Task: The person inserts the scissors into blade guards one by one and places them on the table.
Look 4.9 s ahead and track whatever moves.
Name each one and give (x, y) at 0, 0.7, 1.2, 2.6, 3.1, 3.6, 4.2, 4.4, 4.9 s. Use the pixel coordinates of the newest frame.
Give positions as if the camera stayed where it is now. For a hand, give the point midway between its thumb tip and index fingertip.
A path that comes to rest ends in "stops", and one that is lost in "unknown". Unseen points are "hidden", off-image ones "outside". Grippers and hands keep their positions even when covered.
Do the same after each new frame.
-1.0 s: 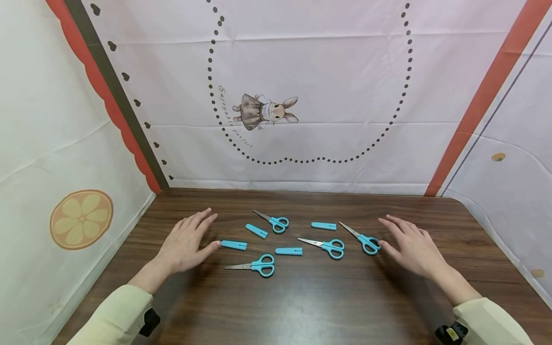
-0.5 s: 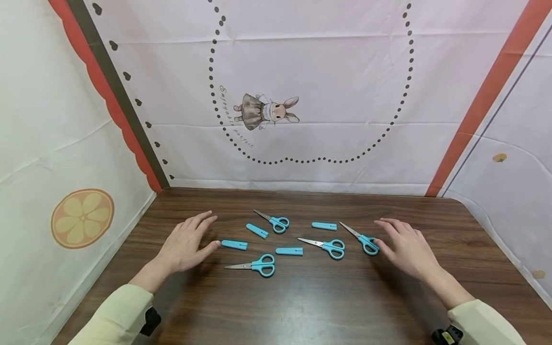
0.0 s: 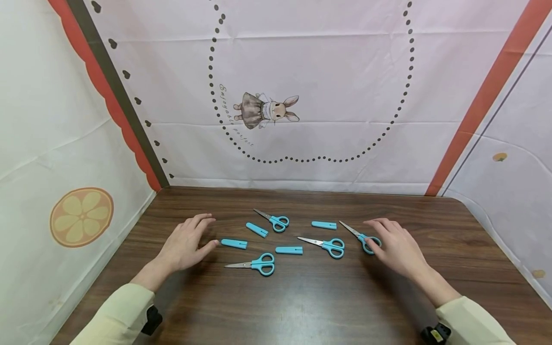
left hand: (212, 232) (214, 235) (218, 236) (227, 239) (229, 241) stops
right hand: (363, 233) (351, 236) (338, 239) (307, 251) (295, 252) (287, 252) (276, 254) (273, 256) (265, 260)

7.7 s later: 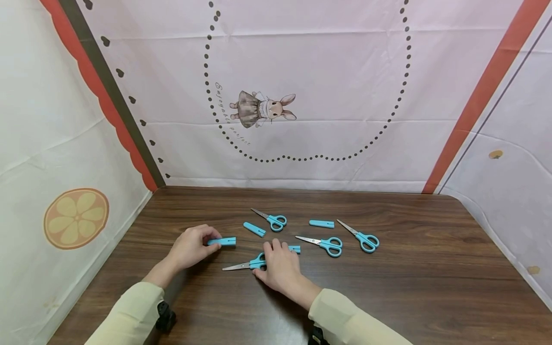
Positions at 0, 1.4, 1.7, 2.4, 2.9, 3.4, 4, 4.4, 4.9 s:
blue-handled scissors: (253, 265) (257, 260) (261, 255) (273, 247) (283, 242) (293, 241) (308, 240) (317, 237) (324, 235)
blue blade guard: (223, 241) (223, 241) (222, 240) (227, 239) (232, 241) (236, 241) (244, 244) (250, 240) (264, 236)
left hand: (216, 245) (217, 244) (216, 244) (221, 243) (226, 244) (230, 245) (237, 247) (244, 243) (258, 239)
right hand: (256, 263) (262, 259) (265, 252) (277, 243) (287, 240) (297, 239) (312, 237) (322, 235) (328, 233)

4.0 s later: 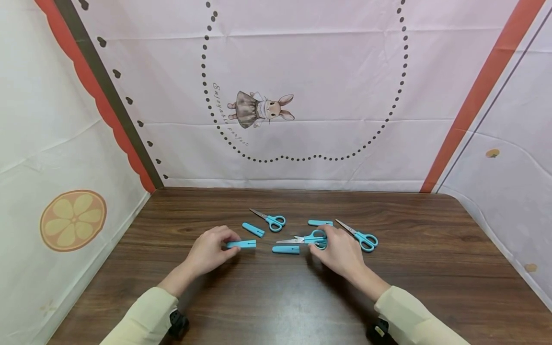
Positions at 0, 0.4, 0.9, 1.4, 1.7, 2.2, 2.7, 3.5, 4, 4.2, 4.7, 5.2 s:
blue-handled scissors: (307, 240) (316, 237) (323, 235) (324, 237) (323, 237) (324, 238) (322, 239) (316, 240) (313, 240) stops
blue blade guard: (242, 244) (249, 241) (263, 237) (269, 237) (273, 238) (277, 239) (279, 239) (283, 240) stops
left hand: (236, 248) (243, 244) (256, 240) (263, 240) (267, 240) (271, 241) (273, 242) (277, 243) stops
right hand: (311, 237) (320, 235) (327, 233) (328, 235) (328, 235) (329, 235) (327, 236) (320, 238) (316, 238) stops

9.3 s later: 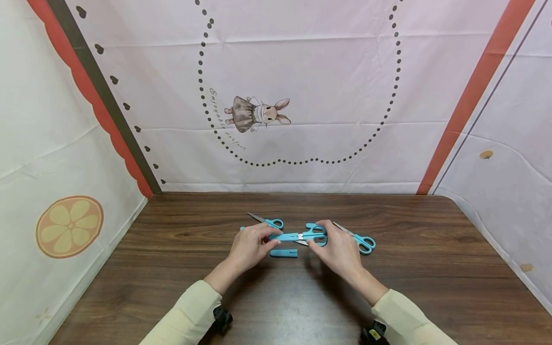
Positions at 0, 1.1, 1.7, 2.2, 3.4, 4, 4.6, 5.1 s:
blue-handled scissors: (306, 235) (306, 234) (306, 234) (305, 234) (300, 238) (296, 242) (286, 246) (279, 248)
blue blade guard: (285, 237) (284, 235) (285, 236) (286, 236) (282, 239) (277, 243) (267, 246) (260, 249)
left hand: (278, 239) (278, 238) (280, 238) (280, 238) (278, 242) (271, 246) (260, 249) (252, 252)
right hand: (310, 233) (309, 232) (309, 233) (309, 233) (304, 236) (299, 241) (289, 246) (281, 249)

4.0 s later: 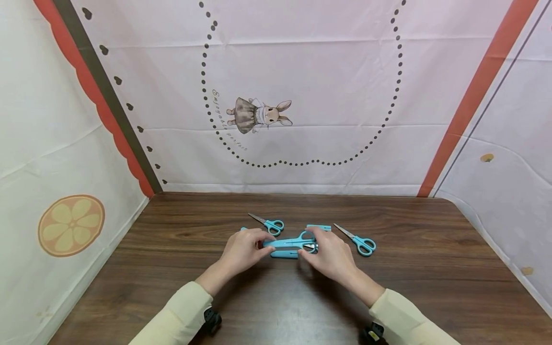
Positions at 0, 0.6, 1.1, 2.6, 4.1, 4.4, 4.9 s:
blue-handled scissors: (297, 242) (287, 246) (280, 248) (262, 249) (250, 251) (248, 252) (246, 257)
blue blade guard: (278, 243) (268, 246) (261, 249) (243, 249) (230, 252) (230, 254) (228, 257)
left hand: (272, 247) (261, 249) (253, 253) (235, 253) (221, 255) (219, 257) (217, 261)
right hand: (300, 242) (289, 247) (282, 250) (265, 249) (253, 251) (251, 252) (249, 257)

